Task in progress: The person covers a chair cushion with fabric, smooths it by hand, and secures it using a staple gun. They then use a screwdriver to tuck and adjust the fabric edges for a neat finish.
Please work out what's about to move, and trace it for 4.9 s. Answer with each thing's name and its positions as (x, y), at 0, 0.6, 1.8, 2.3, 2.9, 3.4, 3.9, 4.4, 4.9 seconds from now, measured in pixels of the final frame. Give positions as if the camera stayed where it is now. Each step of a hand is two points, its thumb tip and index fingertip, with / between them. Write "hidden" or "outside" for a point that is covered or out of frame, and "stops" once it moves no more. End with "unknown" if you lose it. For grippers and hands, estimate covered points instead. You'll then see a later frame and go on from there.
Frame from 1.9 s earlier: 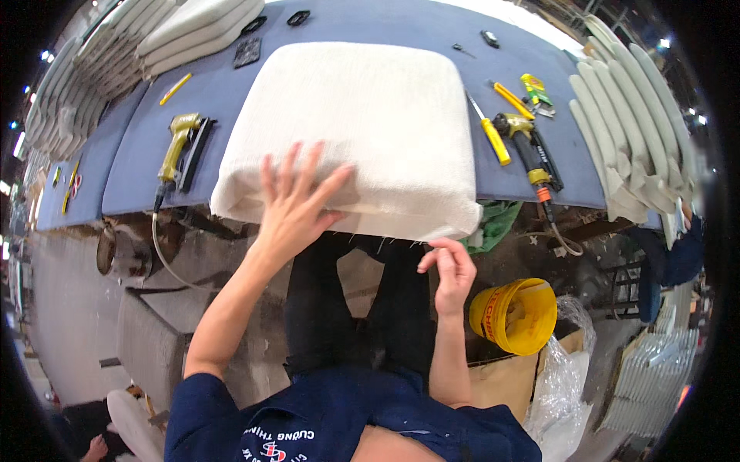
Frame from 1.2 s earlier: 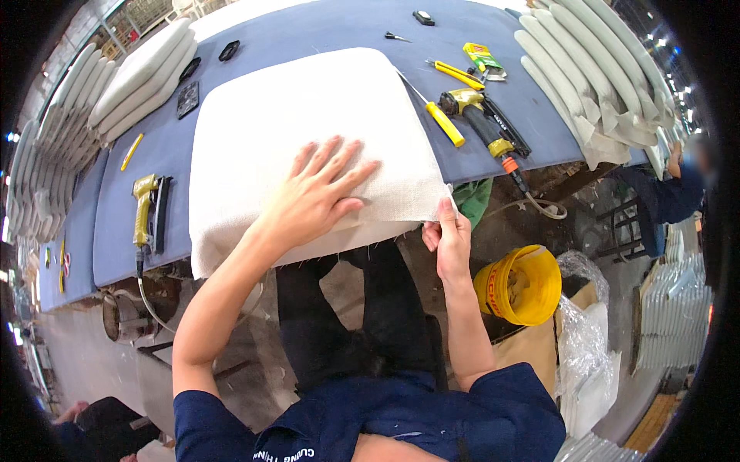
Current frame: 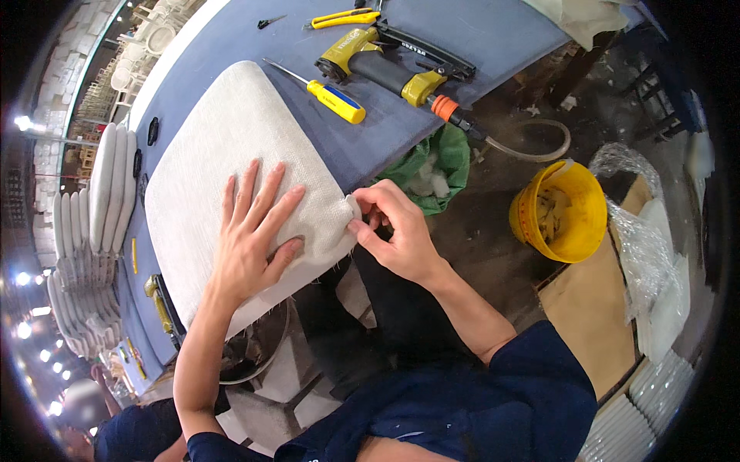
white fabric-covered chair cushion: (240, 191) (254, 164) (181, 306) (186, 301) (188, 280) (215, 249) (216, 241) (206, 232) (197, 234)
yellow and blue screwdriver: (325, 96) (325, 96) (371, 83) (388, 75) (383, 78) outside (225, 403) (240, 405) (191, 256)
left hand: (296, 241)/(299, 187) (328, 234)/(334, 189) (201, 327)/(181, 328) (234, 318)/(198, 314) (219, 311)/(185, 302) (255, 280)/(215, 251) (269, 272)/(216, 251) (284, 266)/(223, 247) (276, 254)/(217, 244)
right hand: (353, 223)/(359, 202) (341, 223)/(349, 223) (396, 99)/(403, 73) (404, 104)/(407, 73) (417, 78)/(425, 57) outside outside/(281, 454) (282, 442)/(323, 437) (105, 218)/(111, 181)

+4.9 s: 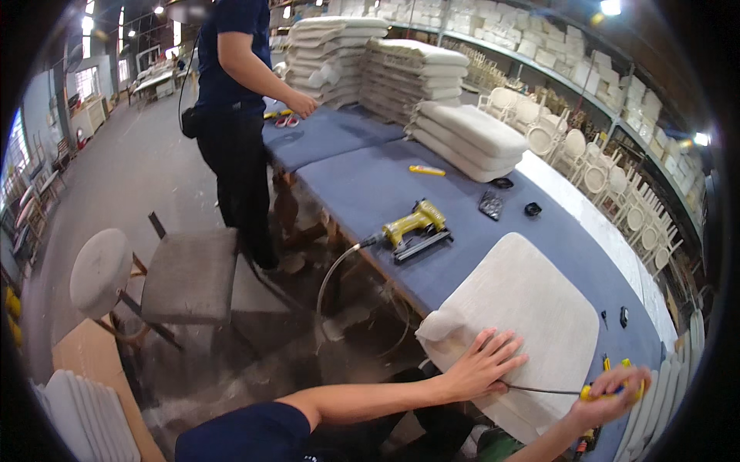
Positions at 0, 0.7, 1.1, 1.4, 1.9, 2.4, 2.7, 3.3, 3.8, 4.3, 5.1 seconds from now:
white fabric-covered chair cushion: (520, 323) (517, 326) (513, 333) (522, 349) (518, 338) (515, 333) (522, 329) (516, 340) stops
yellow and blue screwdriver: (587, 394) (575, 421) (564, 454) (553, 450) (548, 443) (544, 441) (581, 395) (550, 450) (532, 453) (582, 382) (531, 451)
left hand: (500, 390)/(525, 353) (494, 390)/(519, 355) (489, 390)/(513, 357) (485, 388)/(513, 359) (486, 385)/(509, 353) (494, 398)/(517, 363) (494, 390)/(516, 357) (487, 392)/(514, 360) (490, 389)/(511, 358) (484, 384)/(513, 363) (493, 390)/(513, 362)
right hand: (631, 373)/(632, 364) (622, 413)/(610, 420) unknown

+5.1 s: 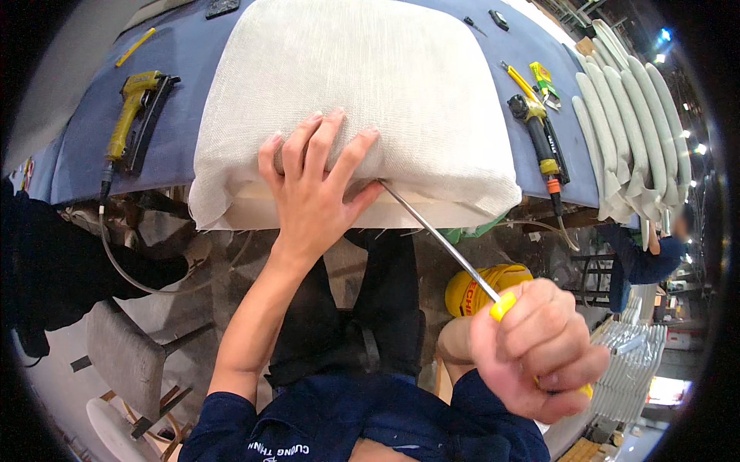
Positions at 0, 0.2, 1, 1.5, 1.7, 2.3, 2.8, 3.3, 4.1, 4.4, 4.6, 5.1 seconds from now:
white fabric-covered chair cushion: (356, 106) (353, 114) (368, 104) (378, 114) (384, 122) (374, 112) (368, 110) (368, 108) (359, 105) (361, 119) (375, 113) (383, 119)
yellow and blue screwdriver: (504, 306) (515, 310) (545, 119) (533, 307) (504, 296) (556, 216) (556, 215) (563, 211) (443, 316) (421, 342) (437, 332) (378, 282)
left hand: (381, 187)/(374, 139) (383, 188)/(373, 140) (364, 182)/(374, 138) (360, 193)/(360, 183) (355, 188)/(350, 187) (360, 176)/(364, 136) (360, 178)/(363, 140) (362, 196)/(369, 168) (400, 180)/(394, 168) (379, 188)/(382, 172) (352, 180)/(350, 173) (343, 121)/(338, 114)
right hand: (579, 412)/(543, 379) (591, 403)/(554, 379) (628, 43)/(605, 82) (584, 289)/(569, 270) (536, 265)/(524, 270) (650, 223)/(616, 218) (662, 246)/(640, 206) (671, 230)/(635, 198) (446, 292)/(453, 268) (428, 358)/(413, 314) (427, 331)/(408, 315) (377, 232)/(354, 243)

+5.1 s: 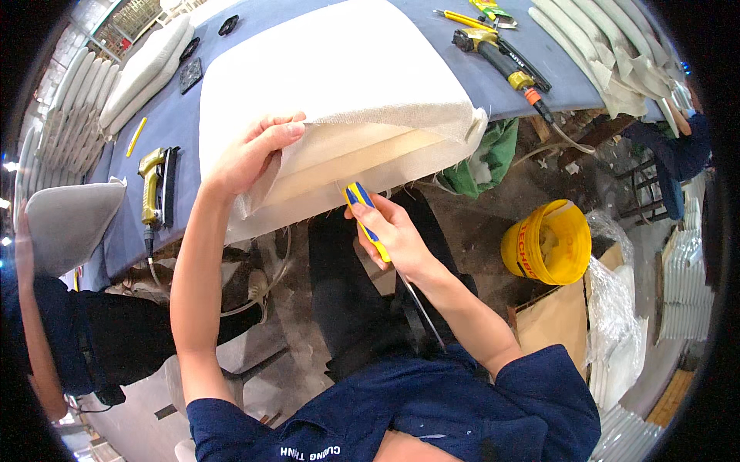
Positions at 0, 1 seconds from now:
white fabric-covered chair cushion: (330, 110) (347, 104)
yellow and blue screwdriver: (379, 245) (587, 61)
left hand: (294, 126)/(298, 123) (280, 128)/(283, 126)
right hand: (357, 200)/(349, 219) (590, 90)/(589, 69)

